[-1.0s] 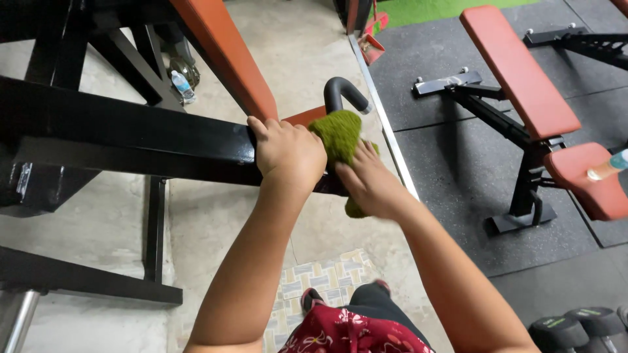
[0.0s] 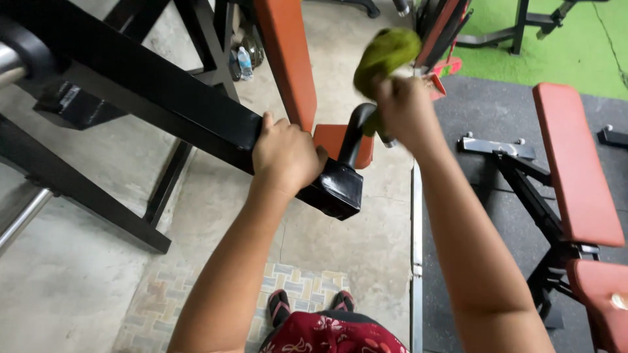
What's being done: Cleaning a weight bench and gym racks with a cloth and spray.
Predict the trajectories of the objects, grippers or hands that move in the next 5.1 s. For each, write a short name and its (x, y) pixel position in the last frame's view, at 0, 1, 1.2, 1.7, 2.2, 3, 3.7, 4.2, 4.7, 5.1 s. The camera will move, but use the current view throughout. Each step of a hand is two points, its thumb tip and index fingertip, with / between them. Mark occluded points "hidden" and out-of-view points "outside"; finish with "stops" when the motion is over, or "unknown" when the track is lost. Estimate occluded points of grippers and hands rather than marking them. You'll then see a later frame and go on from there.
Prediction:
green cloth: (385, 61) (347, 121) (353, 111) (337, 146) (334, 162) (287, 140) (394, 206) (350, 120) (359, 129) (370, 130)
left hand: (320, 149)/(300, 153) (321, 144)/(299, 157) (323, 144)/(300, 155) (318, 144)/(302, 150) (311, 130)/(304, 132) (230, 89)/(217, 103) (343, 148)/(346, 142) (343, 151)/(333, 117) (363, 153)/(342, 153) (363, 157)/(344, 153)
right hand: (379, 83)/(379, 105) (353, 96)/(355, 106) (371, 95)/(364, 105) (356, 173)/(346, 156) (314, 201)/(315, 188) (272, 169)/(271, 151) (416, 195)/(404, 181) (348, 141)/(340, 131) (354, 92)/(348, 93) (386, 92)/(377, 100)

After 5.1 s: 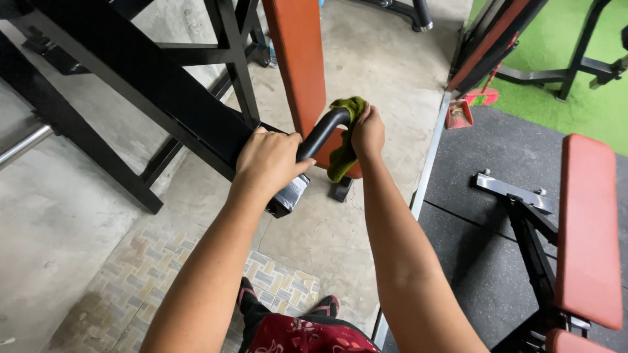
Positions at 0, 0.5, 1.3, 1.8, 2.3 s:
green cloth: (344, 139) (380, 197) (338, 129) (377, 215) (441, 166)
left hand: (310, 162)/(292, 154) (317, 160)/(303, 152) (321, 146)/(315, 131) (328, 143)/(337, 110) (447, 187)/(424, 175)
right hand: (365, 104)/(359, 110) (389, 162)/(391, 171) (347, 123)/(337, 106) (380, 188)/(377, 175) (440, 194)/(448, 156)

